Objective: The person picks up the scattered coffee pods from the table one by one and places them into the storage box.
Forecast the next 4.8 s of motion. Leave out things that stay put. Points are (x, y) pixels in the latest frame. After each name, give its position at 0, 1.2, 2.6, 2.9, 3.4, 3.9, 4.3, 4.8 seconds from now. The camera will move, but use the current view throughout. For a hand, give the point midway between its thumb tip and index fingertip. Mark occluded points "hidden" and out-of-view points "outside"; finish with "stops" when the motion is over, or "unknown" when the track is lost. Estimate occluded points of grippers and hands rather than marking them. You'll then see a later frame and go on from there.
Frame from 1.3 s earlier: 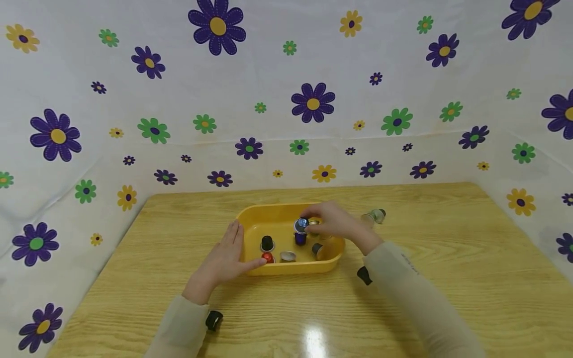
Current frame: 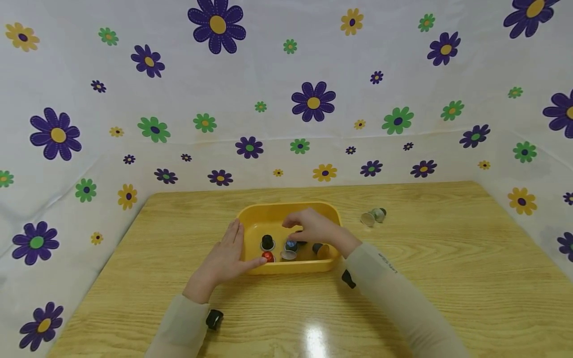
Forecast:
right hand: (277, 229) (312, 218) (354, 213) (359, 207) (364, 205) (365, 207) stops

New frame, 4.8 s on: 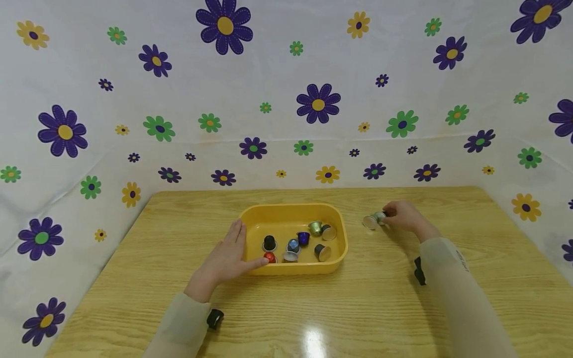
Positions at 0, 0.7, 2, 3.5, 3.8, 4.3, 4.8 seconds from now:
dark coffee pod with silver lid: (381, 217) (382, 210) (349, 210) (289, 217) (284, 218) (289, 229) (289, 229)
right hand: (368, 212) (369, 206) (337, 207) (280, 213) (276, 213) (277, 215) (287, 214)

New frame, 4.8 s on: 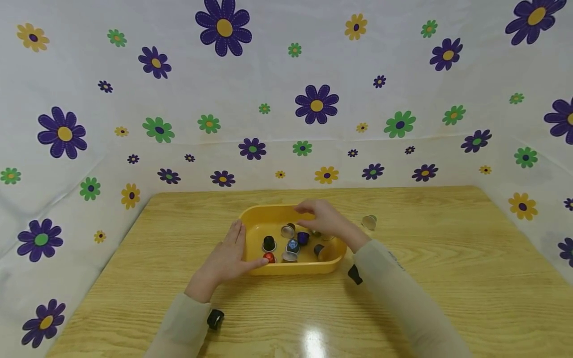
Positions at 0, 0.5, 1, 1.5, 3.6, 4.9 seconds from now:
olive coffee pod with silver lid: (369, 222) (369, 222) hidden hidden (367, 223) (337, 215)
right hand: (286, 214) (303, 214) unknown

